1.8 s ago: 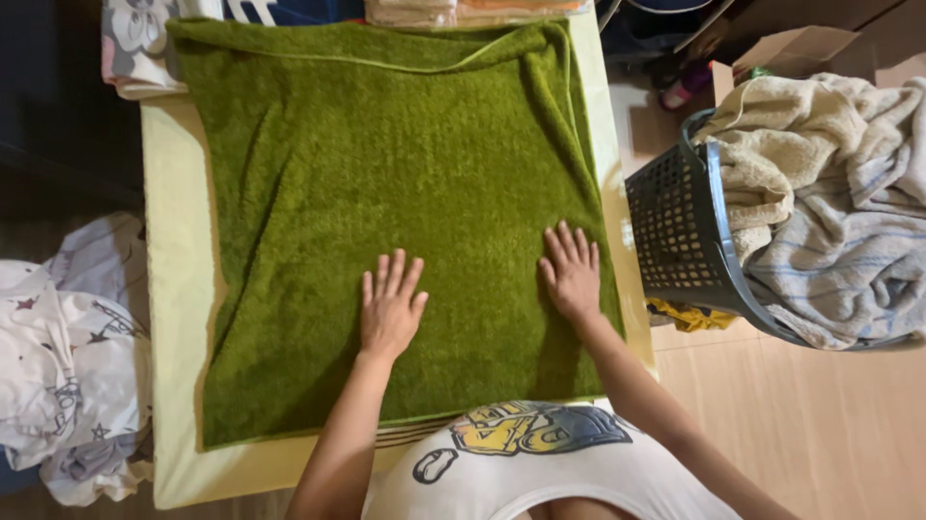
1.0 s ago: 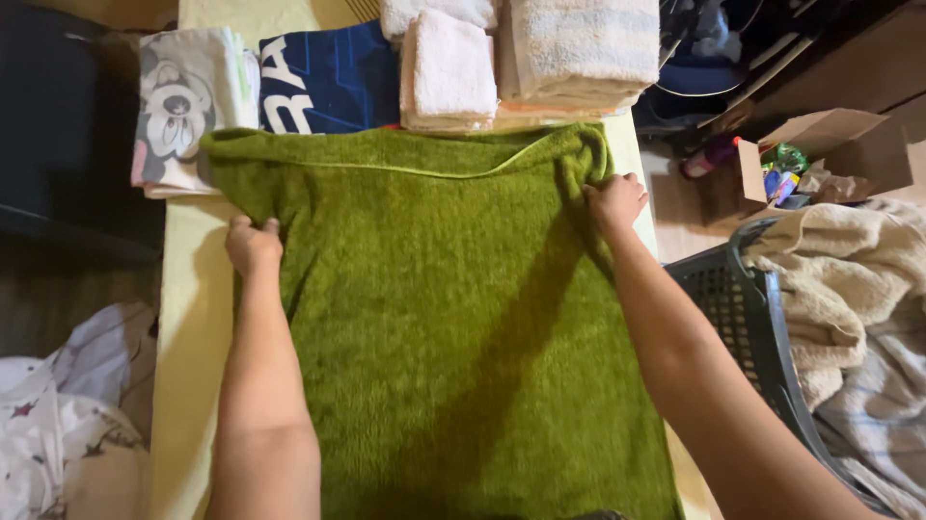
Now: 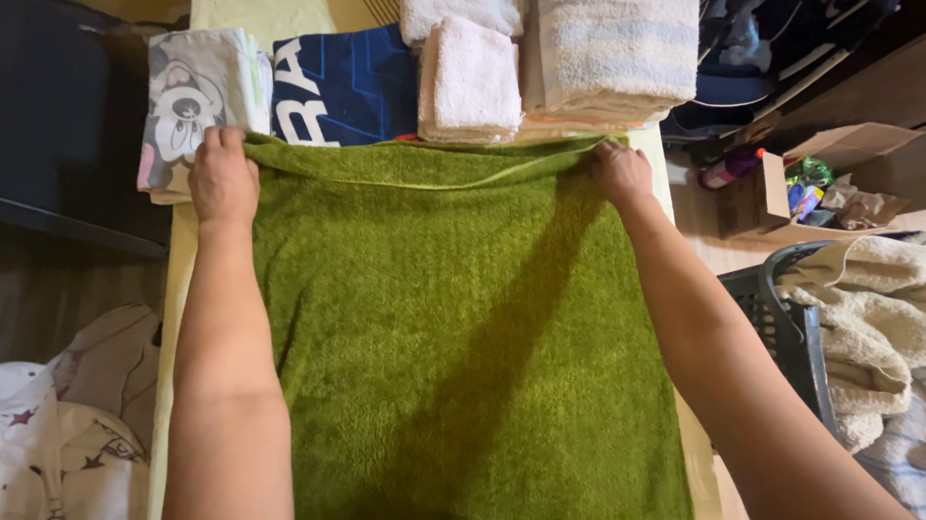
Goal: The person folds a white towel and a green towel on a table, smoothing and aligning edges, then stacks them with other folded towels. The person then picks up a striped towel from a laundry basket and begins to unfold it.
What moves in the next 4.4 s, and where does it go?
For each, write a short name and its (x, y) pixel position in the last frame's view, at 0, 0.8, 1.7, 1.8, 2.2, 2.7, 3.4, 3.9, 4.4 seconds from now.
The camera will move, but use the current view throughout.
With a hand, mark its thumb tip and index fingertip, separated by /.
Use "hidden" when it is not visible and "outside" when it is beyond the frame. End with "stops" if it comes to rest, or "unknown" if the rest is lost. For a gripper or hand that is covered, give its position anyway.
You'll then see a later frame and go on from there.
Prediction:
green towel: (456, 335) (449, 333) (448, 323) (448, 321) stops
left hand: (249, 161)/(239, 137) (201, 114)/(207, 112) (195, 147)/(182, 132) (190, 134)/(183, 126) (202, 125)/(205, 118) (209, 134)/(209, 128) (233, 153)/(216, 146) (214, 141)/(203, 120) (209, 115)/(200, 106)
right hand: (594, 168)/(596, 154) (624, 156)/(624, 133) (646, 144)/(648, 139) (648, 137)/(648, 129) (636, 152)/(633, 145) (613, 178)/(615, 153) (622, 160)/(617, 142) (639, 136)/(641, 134) (579, 233)/(587, 190)

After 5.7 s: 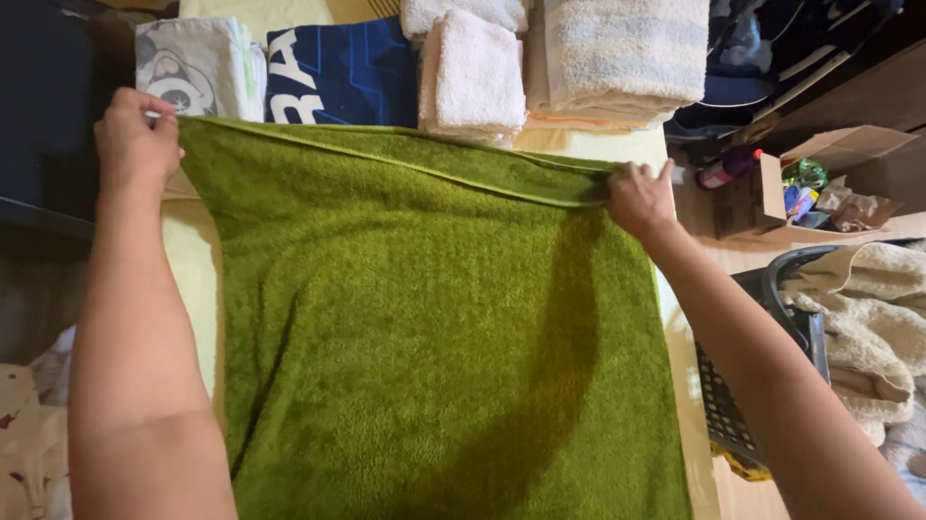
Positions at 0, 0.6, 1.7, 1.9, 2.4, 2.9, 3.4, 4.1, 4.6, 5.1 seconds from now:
green towel: (441, 329) (442, 325) (448, 349) (436, 355) (438, 370) (438, 363) (439, 368) (437, 371) (442, 362) (440, 342)
left hand: (169, 120)/(163, 113) (160, 95)/(156, 100) (244, 317)/(227, 325) (245, 334)/(223, 335) (208, 328)/(197, 346) (201, 382)/(192, 389) (351, 384)/(341, 353) (270, 381)/(250, 361) (252, 275)/(223, 257) (193, 149)/(195, 129)
right hand: (616, 198)/(617, 184) (653, 133)/(660, 141) (553, 371)/(543, 346) (517, 414)/(513, 383) (522, 418)/(516, 385) (522, 418)/(517, 386) (558, 369)/(559, 338) (560, 368)/(563, 335) (568, 372)/(571, 340) (589, 178)/(590, 156)

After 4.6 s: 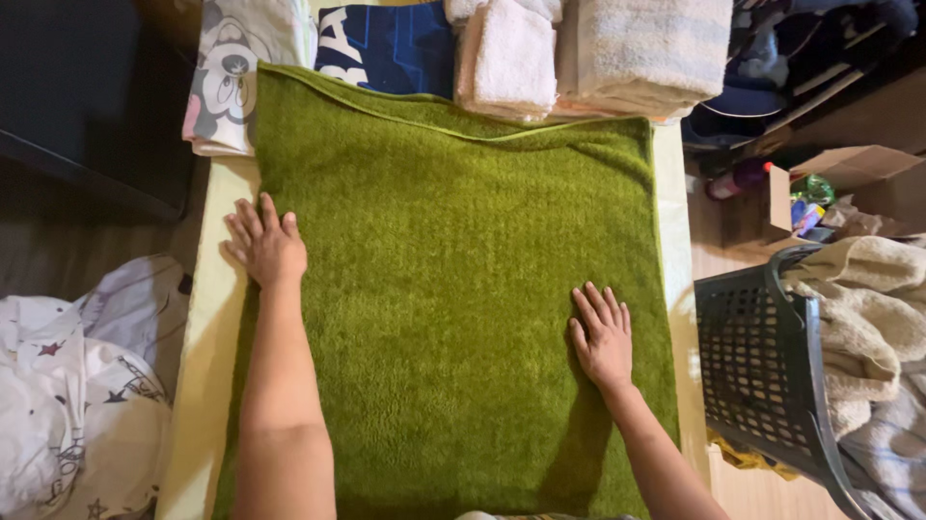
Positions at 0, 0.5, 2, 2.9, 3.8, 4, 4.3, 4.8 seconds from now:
green towel: (457, 306) (457, 287) (456, 275) (454, 338) (461, 357) (457, 358) (456, 366) (454, 366)
left hand: (288, 213)/(263, 196) (247, 89)/(251, 70) (274, 77)/(259, 74) (213, 242)/(215, 225) (292, 308)/(288, 294) (289, 302)/(287, 296) (245, 306)/(245, 298) (246, 303)/(232, 304)
right hand: (575, 324)/(579, 294) (606, 145)/(609, 125) (633, 128)/(653, 132) (686, 261)/(681, 261) (645, 324)/(646, 308) (649, 312)/(649, 305) (659, 325)/(657, 319) (651, 335)/(647, 323)

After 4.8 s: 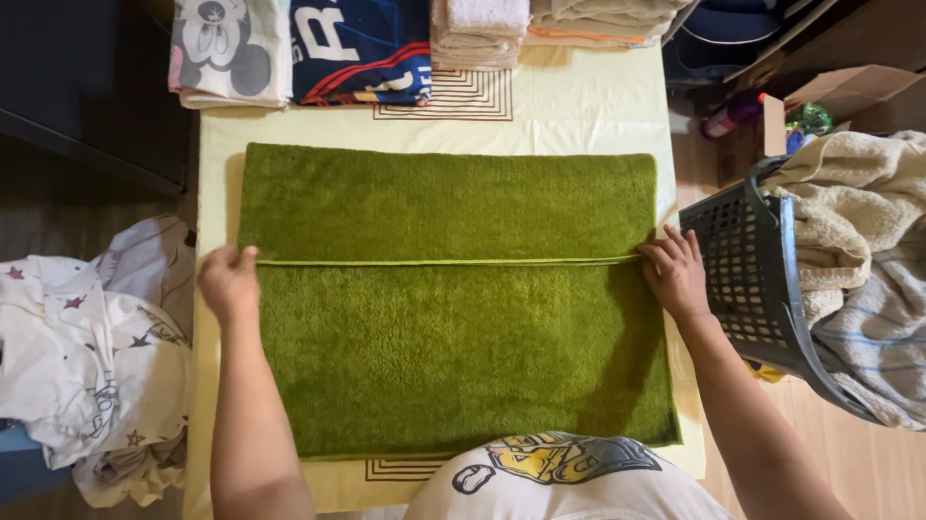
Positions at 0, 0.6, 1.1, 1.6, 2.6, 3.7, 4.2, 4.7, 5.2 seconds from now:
left hand: (250, 253)/(238, 255) (241, 267)/(229, 263) (228, 289)/(236, 280) (343, 219)/(354, 208) (276, 270)/(249, 264) (533, 233)/(546, 218) (527, 268)/(529, 237) (394, 204)/(393, 181) (240, 201)/(232, 208)
right hand: (646, 259)/(641, 247) (661, 265)/(654, 258) (660, 288)/(655, 281) (590, 228)/(586, 207) (641, 279)/(653, 269) (528, 270)/(526, 257) (689, 212)/(682, 206) (573, 220)/(576, 191) (631, 196)/(653, 188)

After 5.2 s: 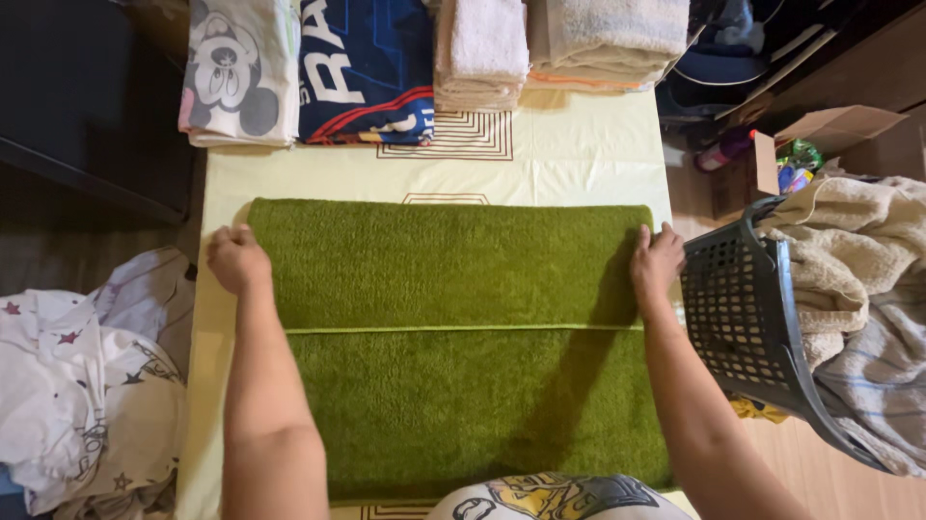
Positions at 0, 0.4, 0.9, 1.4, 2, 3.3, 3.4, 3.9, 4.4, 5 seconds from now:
green towel: (451, 344) (458, 345) (456, 347) (456, 343) (457, 333) (455, 264) (457, 265) (455, 268) (449, 260) (455, 264)
left hand: (247, 228)/(239, 234) (269, 233)/(263, 229) (361, 273)/(341, 244) (288, 364)/(262, 355) (281, 447)/(254, 434) (236, 215)/(230, 224) (236, 208)/(230, 217) (245, 210)/(241, 222) (353, 222)/(356, 226) (395, 240)/(385, 210)
right hand: (636, 229)/(658, 221) (635, 227)/(657, 216) (573, 284)/(580, 251) (612, 353)/(621, 322) (622, 485)/(612, 448) (656, 212)/(655, 215) (659, 209)/(657, 212) (655, 201)/(666, 212) (564, 248)/(560, 227) (547, 244)/(553, 211)

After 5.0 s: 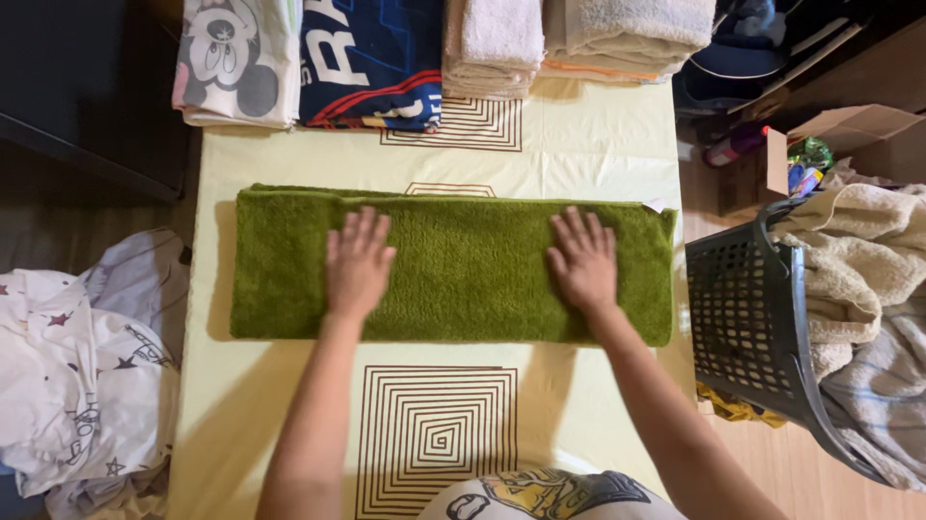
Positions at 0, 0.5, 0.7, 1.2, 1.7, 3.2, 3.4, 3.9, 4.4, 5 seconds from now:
green towel: (454, 269) (450, 275) (452, 279) (448, 273) (451, 277) (523, 349) (524, 344) (527, 339) (529, 342) (530, 351)
left hand: (393, 243)/(383, 212) (277, 234)/(254, 212) (340, 250)/(325, 218) (348, 269)/(328, 239) (252, 287)/(235, 286) (513, 407)/(498, 377) (530, 416)/(528, 396) (488, 360)/(475, 313) (473, 317)/(461, 279) (470, 319)/(456, 279)
right hand: (547, 250)/(554, 216) (614, 225)/(633, 202) (582, 249)/(595, 216) (523, 312)/(526, 276) (577, 346)/(583, 302) (526, 324)/(502, 319) (510, 322)/(524, 309) (513, 290)/(513, 283) (521, 293)/(536, 288) (488, 341)/(516, 296)

